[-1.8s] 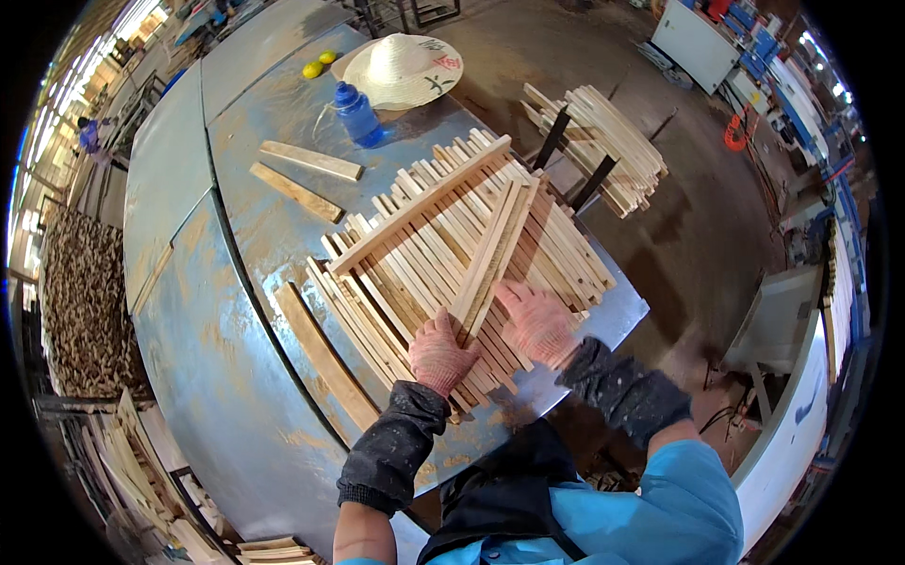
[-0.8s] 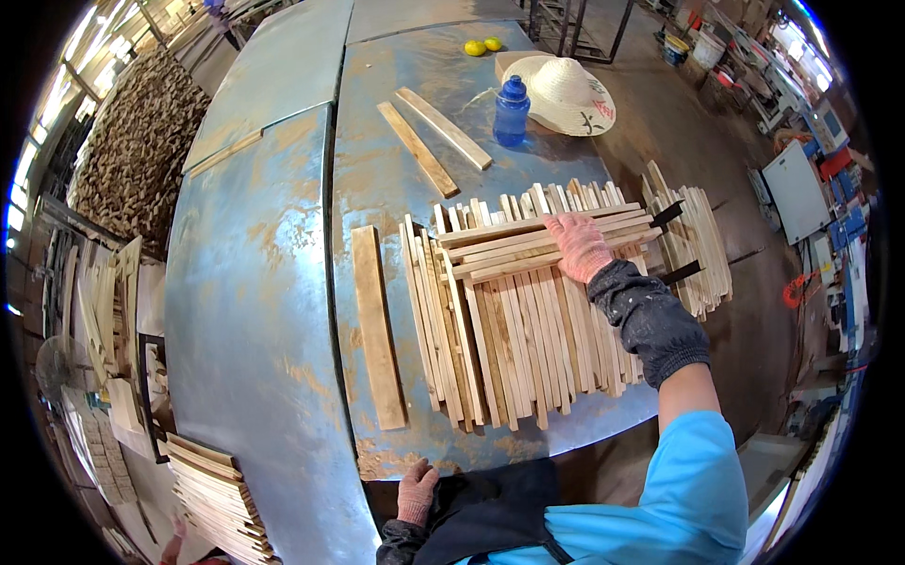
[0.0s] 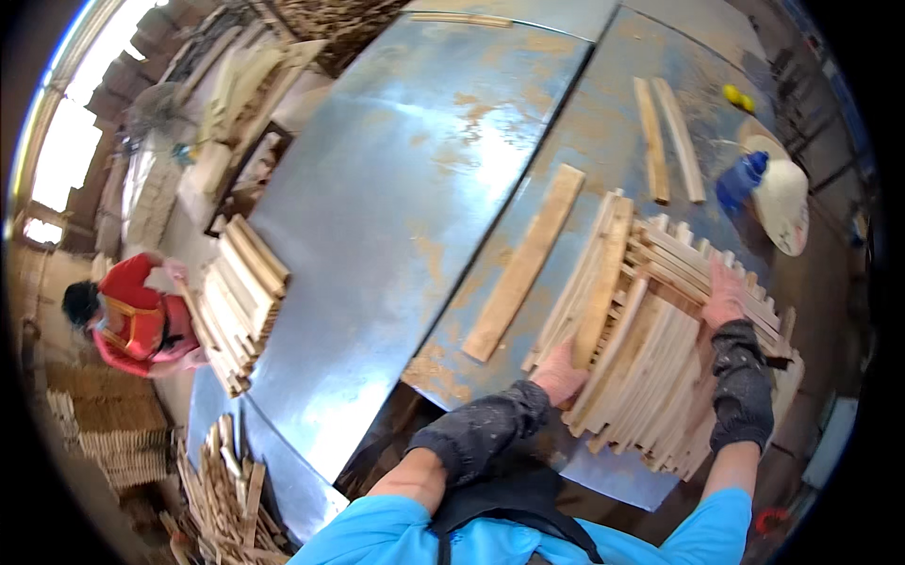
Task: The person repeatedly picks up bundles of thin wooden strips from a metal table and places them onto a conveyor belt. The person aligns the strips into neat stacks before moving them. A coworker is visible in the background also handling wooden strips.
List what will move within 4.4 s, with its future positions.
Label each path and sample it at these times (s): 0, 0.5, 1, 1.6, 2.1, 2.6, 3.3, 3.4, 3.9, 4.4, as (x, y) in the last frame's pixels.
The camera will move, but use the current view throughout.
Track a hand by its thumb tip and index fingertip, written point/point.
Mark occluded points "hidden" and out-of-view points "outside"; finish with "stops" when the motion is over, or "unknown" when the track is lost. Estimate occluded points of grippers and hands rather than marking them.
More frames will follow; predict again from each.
small bunch of wooden strips: (707, 287) (701, 284) (656, 269) stops
brownish wooden slat: (604, 280) (581, 291) (543, 298) hidden hidden hidden hidden hidden hidden hidden
large bundle of pale wooden strips: (250, 275) (250, 275) (250, 275) (250, 275) (250, 275) (250, 275) (187, 335) (191, 332) (204, 340) (288, 405)
small bunch of wooden slats: hidden hidden hidden hidden (190, 327) (190, 327) (189, 330) (191, 325) (201, 334) (270, 399)
left hand: (572, 363)/(563, 341) (578, 382)/(578, 352) (384, 338)/(390, 278) (402, 416)/(395, 398) (361, 418)/(364, 410) (258, 384)/(259, 392) (246, 379)/(237, 384) (249, 374)/(239, 378) (266, 386)/(250, 383) (369, 472)/(343, 466)
right hand: (705, 302)/(708, 252) (708, 300)/(711, 249) (626, 274)/(642, 238) (550, 295)/(552, 264) (356, 351)/(360, 327) (257, 315)/(264, 293) (242, 314)/(249, 297) (241, 305)/(251, 289) (261, 319)/(262, 296) (368, 405)/(368, 372)

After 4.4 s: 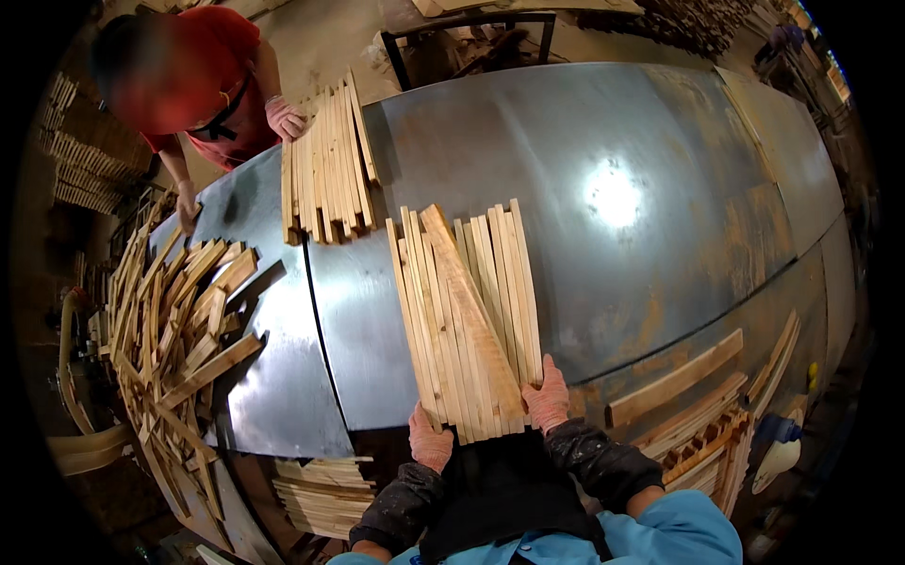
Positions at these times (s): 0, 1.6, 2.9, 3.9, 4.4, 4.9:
large bundle of pale wooden strips: (467, 322) (470, 350) stops
small bunch of wooden slats: (474, 311) (518, 390) (508, 400) (718, 487) (719, 469) (723, 493)
left hand: (447, 428)/(421, 398) (500, 445)/(507, 442) (528, 457)/(519, 451) (418, 371)/(408, 365) (419, 381)/(418, 383) (428, 393)/(404, 374)
right hand: (524, 383)/(549, 354) (527, 445)/(542, 426) (502, 436)/(518, 420) (700, 525)/(711, 514) (709, 494)/(717, 495) (636, 411)/(640, 397)

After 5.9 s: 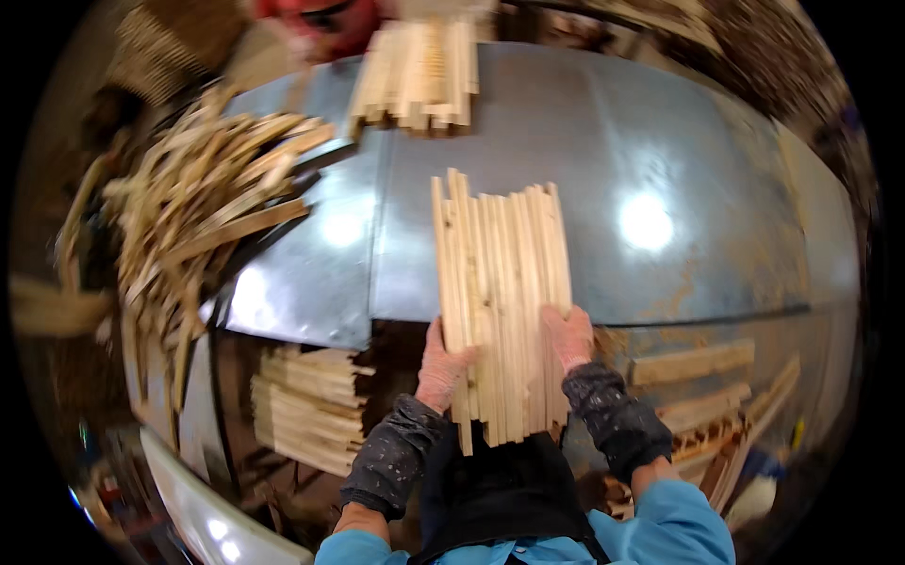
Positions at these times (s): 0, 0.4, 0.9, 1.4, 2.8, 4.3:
large bundle of pale wooden strips: (502, 311) (365, 382) outside outside outside outside
single long wooden strip: hidden hidden hidden hidden outside (228, 561)
left hand: (478, 346)/(449, 315) (369, 453)/(326, 432) outside outside outside outside
right hand: (548, 307)/(555, 312) (411, 360)/(429, 339) (296, 563)/(286, 538) outside outside/(152, 542) (214, 556)/(208, 542)

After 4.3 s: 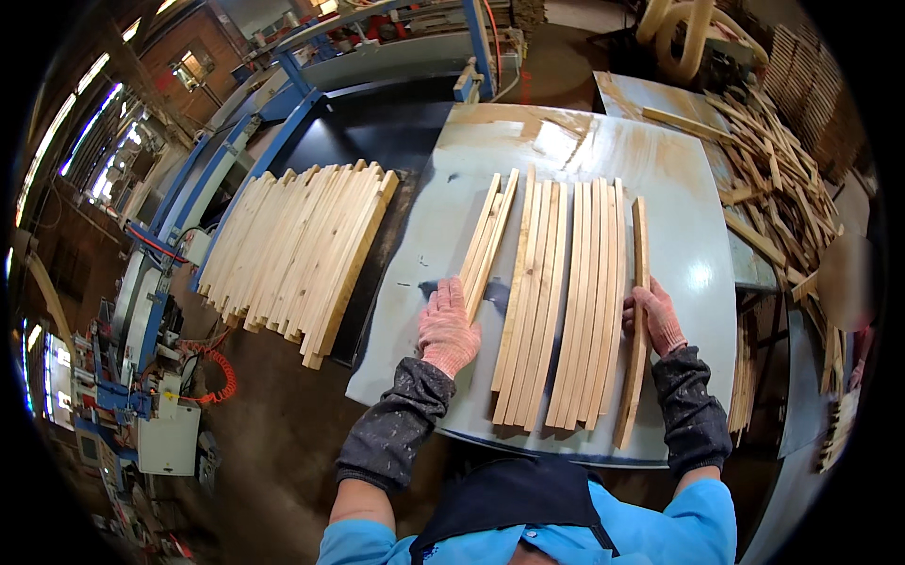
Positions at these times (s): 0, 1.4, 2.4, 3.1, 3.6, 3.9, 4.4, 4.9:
single long wooden strip: (639, 322) (475, 294) (441, 275) (465, 297) (459, 312) (443, 329) (471, 404) (645, 523)
wide row of wooden strips: (297, 254) (336, 258) (333, 224) (366, 122) (366, 122) (366, 122) (366, 122) hidden
left hand: (474, 323)/(448, 278) (220, 281)/(203, 265) (201, 248)/(187, 239) (313, 386)/(338, 390) (345, 424)/(369, 423) (383, 451)/(402, 445) (442, 440)/(458, 424) (556, 545)/(568, 544)
right hand: (637, 291)/(635, 271) (482, 292)/(494, 295) (370, 242)/(404, 227) (425, 375)/(465, 359) (429, 404)/(464, 389) (420, 411)/(445, 396) (439, 501)/(457, 484) (534, 549)/(548, 546)

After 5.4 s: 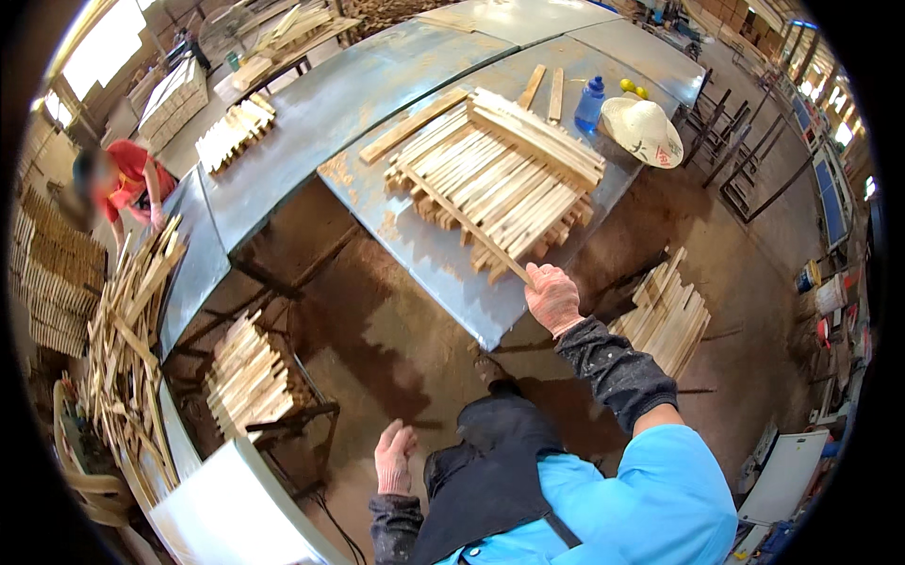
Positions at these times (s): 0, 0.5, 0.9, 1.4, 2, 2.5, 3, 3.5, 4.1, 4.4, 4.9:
single long wooden strip: (464, 222) (506, 149) (482, 151) (426, 173) (514, 146) (528, 153) (521, 144) (521, 144) (521, 144) hidden hidden
left hand: (404, 430)/(402, 421) (434, 384)/(431, 383) (445, 357)/(442, 358) (414, 372)/(417, 370) (357, 366)/(360, 366) (370, 341)/(371, 343) (369, 321)/(370, 323) (313, 299)/(318, 300) (270, 290)/(275, 293) (255, 238)/(260, 244) (247, 174)/(239, 186)
right hand: (529, 285)/(532, 272) (548, 191)/(553, 185) (533, 197)/(531, 191) (500, 205)/(494, 199) (567, 187)/(576, 171) (531, 169)/(545, 147) (547, 168)/(554, 149) (474, 163)/(488, 140) (333, 187)/(346, 177) (306, 168)/(318, 162) (284, 124)/(293, 119)

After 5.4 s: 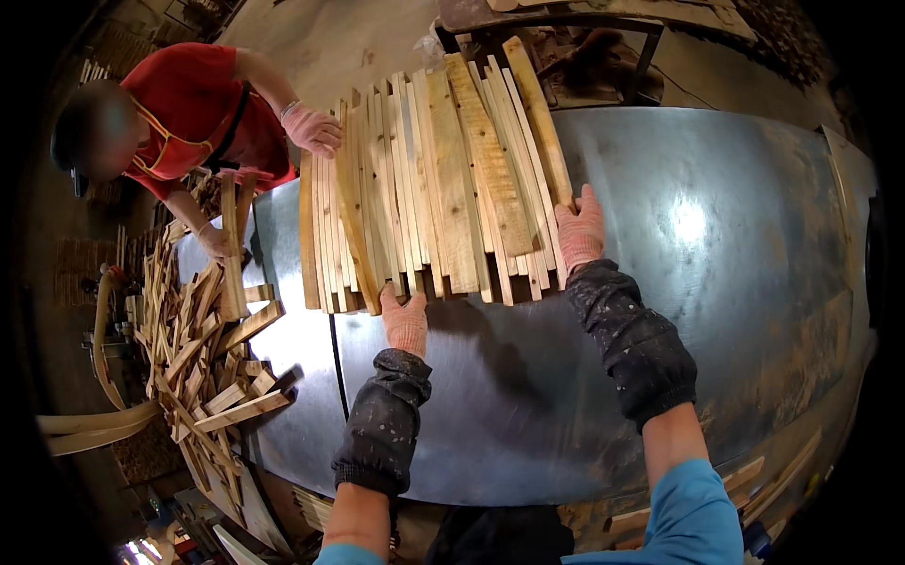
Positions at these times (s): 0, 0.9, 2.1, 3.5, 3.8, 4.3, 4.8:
large bundle of mixed wooden strips: (470, 181) (467, 179) (447, 184) (474, 176) (470, 176) (440, 165) (440, 165)
rough yellowish wooden slat: (491, 155) (492, 153) (477, 183) (760, 203) (843, 294) (835, 277) (842, 263)
flat knotted wooden slat: (452, 184) (455, 185) (452, 201) (470, 190) (470, 193) (475, 222) (491, 206)
left hand: (416, 293)/(390, 283) (437, 284)/(396, 259) (442, 326)/(402, 302) (520, 308)/(489, 288) (512, 299)/(486, 276) (555, 301)/(521, 282) (580, 313)/(523, 280)
right hand: (560, 204)/(575, 188) (533, 188)/(560, 165) (536, 225)/(559, 210) (835, 300)/(831, 289) unknown

